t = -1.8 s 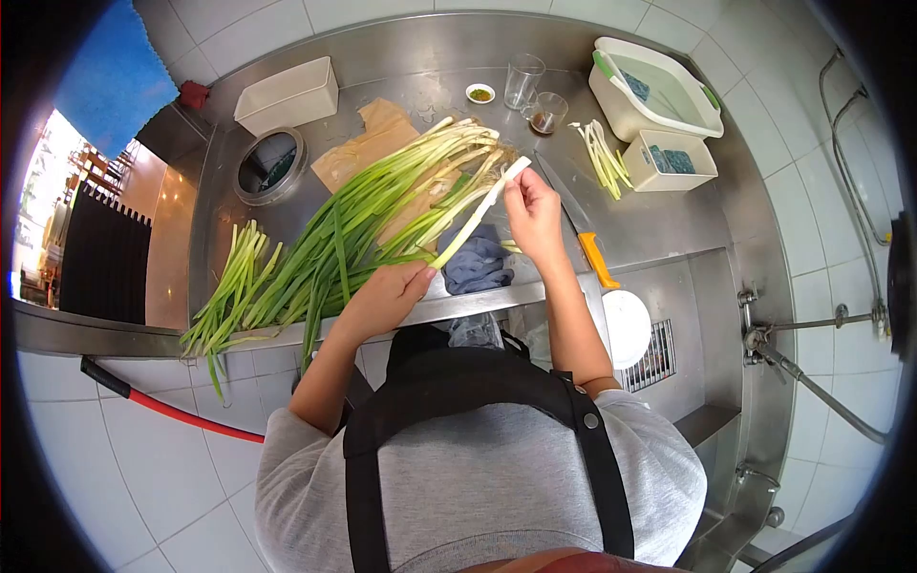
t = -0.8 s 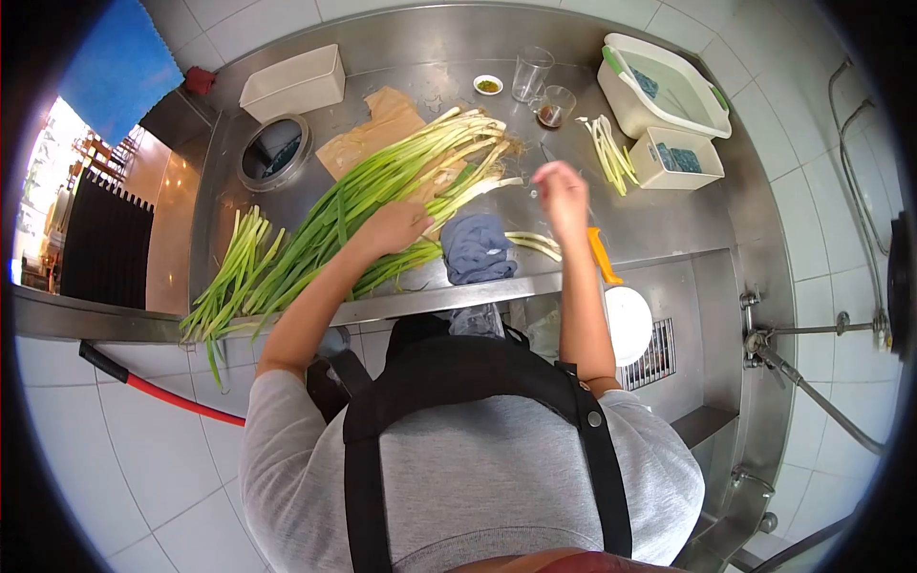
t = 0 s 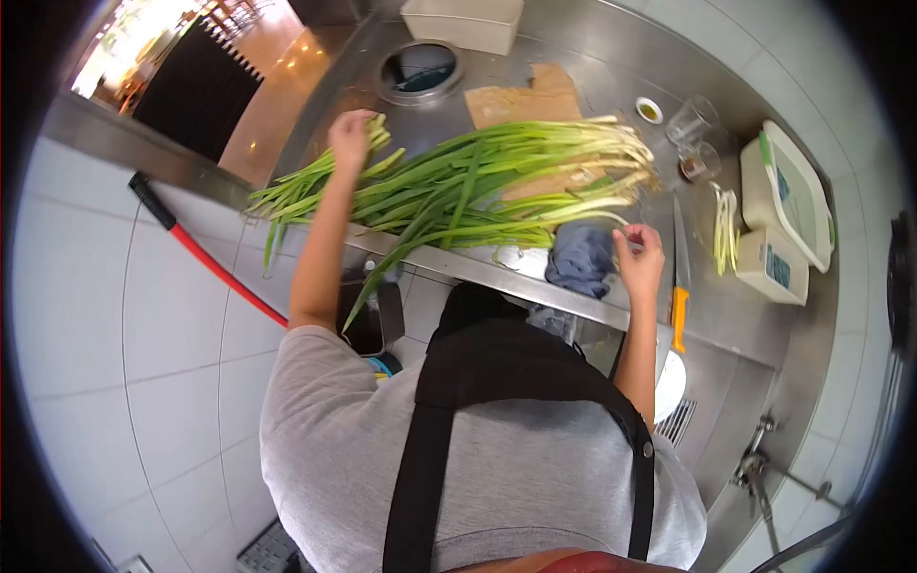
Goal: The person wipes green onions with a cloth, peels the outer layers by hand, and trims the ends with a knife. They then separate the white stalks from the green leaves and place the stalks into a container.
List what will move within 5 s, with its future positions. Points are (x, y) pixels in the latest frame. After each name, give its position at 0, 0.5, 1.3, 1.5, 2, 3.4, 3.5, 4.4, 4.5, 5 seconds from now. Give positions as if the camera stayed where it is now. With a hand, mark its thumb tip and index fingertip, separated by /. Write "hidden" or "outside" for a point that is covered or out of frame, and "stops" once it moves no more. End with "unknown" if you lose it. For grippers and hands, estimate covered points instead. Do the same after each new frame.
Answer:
knife with orange handle: (681, 272) (684, 269) (693, 305) (671, 321) (682, 327) (702, 278) stops
green onion: (570, 218) (570, 218) (653, 306) (643, 322) (649, 313) (639, 220) (613, 229) (650, 213) (643, 211) (616, 165)
left hand: (361, 117)/(368, 111) (506, 175)/(501, 161) (620, 287)/(632, 291) (627, 301)/(637, 303) (626, 295)/(631, 290) (603, 236)/(609, 233) (598, 234)/(602, 232) (601, 238)/(604, 237) (612, 238)/(614, 237) (577, 184)/(573, 202)
right hand: (617, 233)/(628, 231) (671, 295)/(689, 295) (656, 358)/(654, 354) (638, 365)/(639, 365) (648, 366)/(652, 364) (623, 239)/(627, 226) (646, 230)/(645, 226) (636, 228)/(625, 223) (632, 229)/(621, 227) (741, 264)/(732, 261)

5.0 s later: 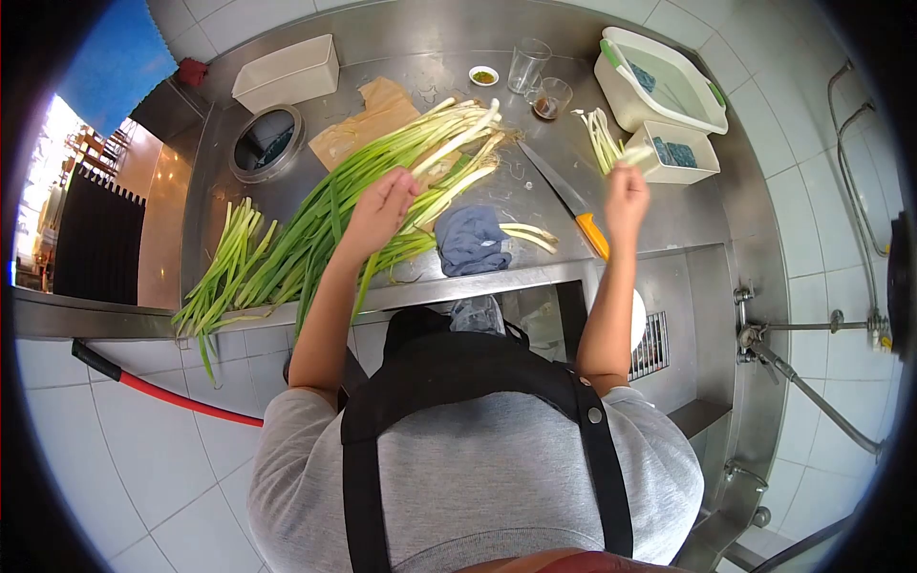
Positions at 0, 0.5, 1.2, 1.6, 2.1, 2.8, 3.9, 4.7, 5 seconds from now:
knife with orange handle: (569, 201) (569, 201) (569, 201) (569, 201) (569, 201) (569, 201) (569, 201) (569, 201) (586, 208)
green onion: (456, 142) (486, 153) (502, 180) (512, 171) (482, 171) (445, 187) (273, 302) (513, 213) (500, 228)
pale strip of onion peel: (633, 155) (537, 190) (511, 156) (509, 159) (583, 132) (460, 159) (255, 149) hidden hidden
left hand: (408, 179)/(414, 198) (434, 183)/(439, 197) (467, 213)/(459, 199) (469, 196)/(470, 196) (446, 191)/(449, 200) (418, 219)/(408, 214) (249, 347)/(253, 344) (486, 230)/(484, 223) (388, 118)/(385, 111)
right hand: (617, 167)/(607, 169) (525, 196)/(521, 184) (500, 166)/(496, 170) (510, 181)/(499, 173) (584, 143)/(575, 142) (439, 169)/(440, 184) (238, 136)/(263, 131) (560, 167)/(572, 161) (588, 237)/(606, 225)

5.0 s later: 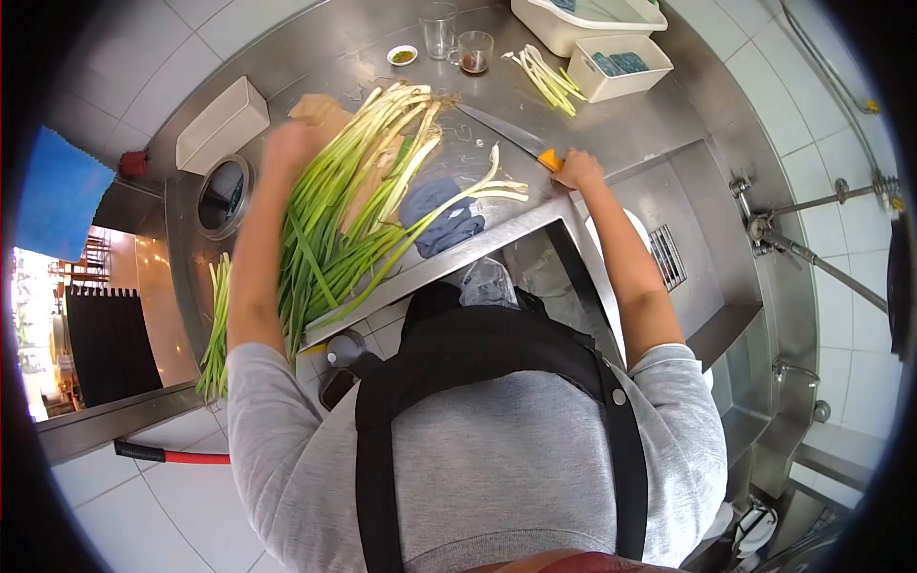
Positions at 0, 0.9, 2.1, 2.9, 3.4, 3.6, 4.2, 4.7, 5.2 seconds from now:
knife with orange handle: (530, 145) (525, 193) (489, 201) (546, 174) (627, 223) (634, 223) (562, 181) (499, 165) (543, 162)
green onion: (466, 193) (543, 209) (514, 209) (527, 194) (554, 165) (547, 109) (522, 82) stops
left hand: (317, 132)/(312, 126) (505, 228)/(502, 212) (455, 213)/(454, 201) (447, 162)/(441, 153) (550, 174)/(547, 167) (556, 100)/(541, 93) outside/(137, 527) (128, 533)/(100, 513) (449, 211)/(439, 194)
right hand: (555, 173)/(571, 156) (536, 251)/(538, 258) (525, 243)/(538, 256) (566, 232)/(570, 245) (614, 292)/(611, 299) (619, 289)/(615, 296) (576, 209)/(588, 214) (532, 188)/(545, 192) (569, 209)/(584, 211)

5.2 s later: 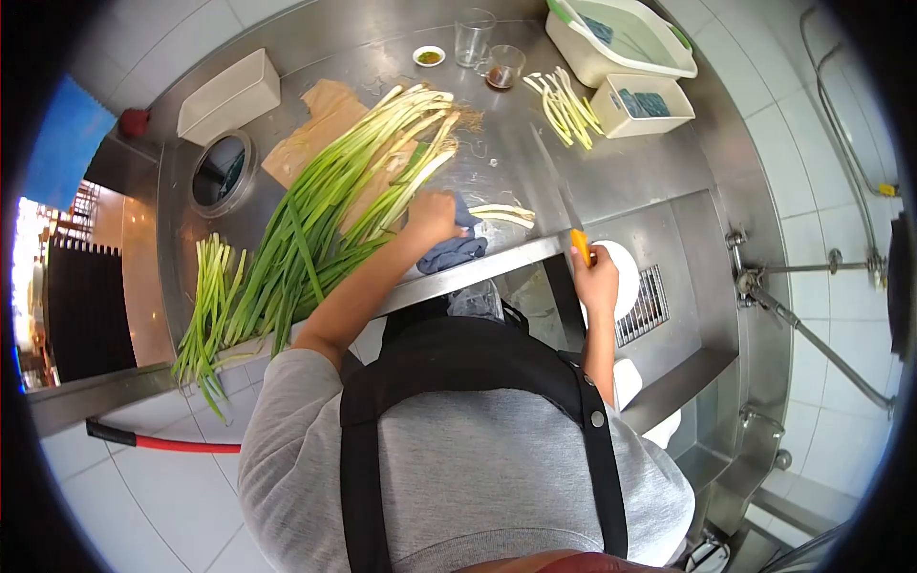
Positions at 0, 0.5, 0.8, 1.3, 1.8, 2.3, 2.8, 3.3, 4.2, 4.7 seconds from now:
knife with orange handle: (567, 208) (544, 158) (542, 174) stops
blue-gray cloth: (454, 241) (464, 220) (514, 213) (503, 204) (402, 198) (488, 126) (428, 165) (492, 118) (418, 238) (418, 238)
green onion: hidden hidden hidden (416, 184) (462, 123) (428, 154) (422, 133) (442, 139) (414, 103) (438, 103)
left hand: (455, 229)/(448, 210) (478, 200)/(474, 183) (448, 182)/(442, 171) (402, 206)/(388, 201) (393, 176)/(394, 171) (373, 201)/(371, 199) (385, 175)/(391, 185) (384, 190)/(383, 208) (392, 188)/(381, 167) (399, 186)/(394, 171)
right hand: (576, 248)/(589, 251) (545, 185)/(564, 175) (562, 178)/(501, 171) (577, 179)/(501, 152) (399, 165)/(397, 163) (499, 88)/(484, 92) (428, 132)/(421, 128) (510, 73)/(500, 76) (397, 172)/(403, 164) (412, 167)/(412, 169)

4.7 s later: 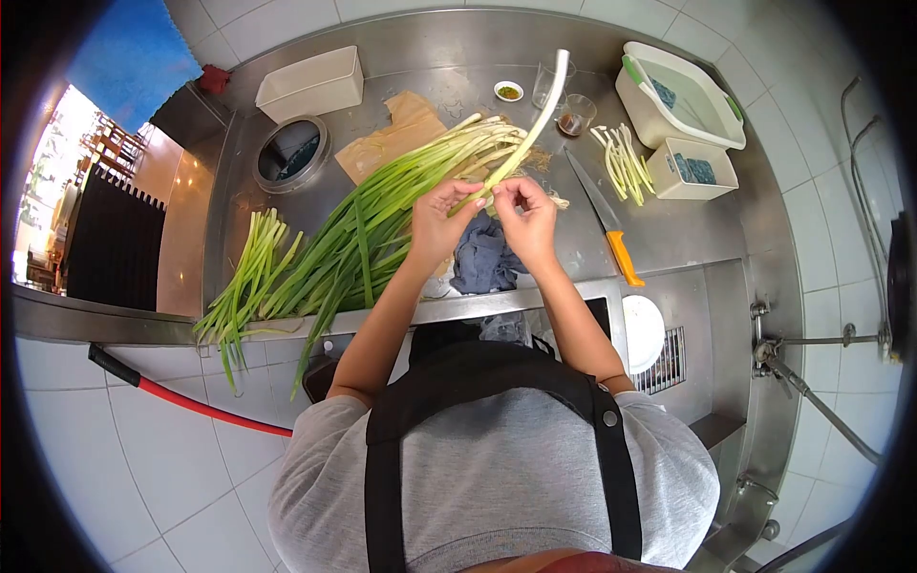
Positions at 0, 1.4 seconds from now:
green onion: (530, 138) (550, 155)

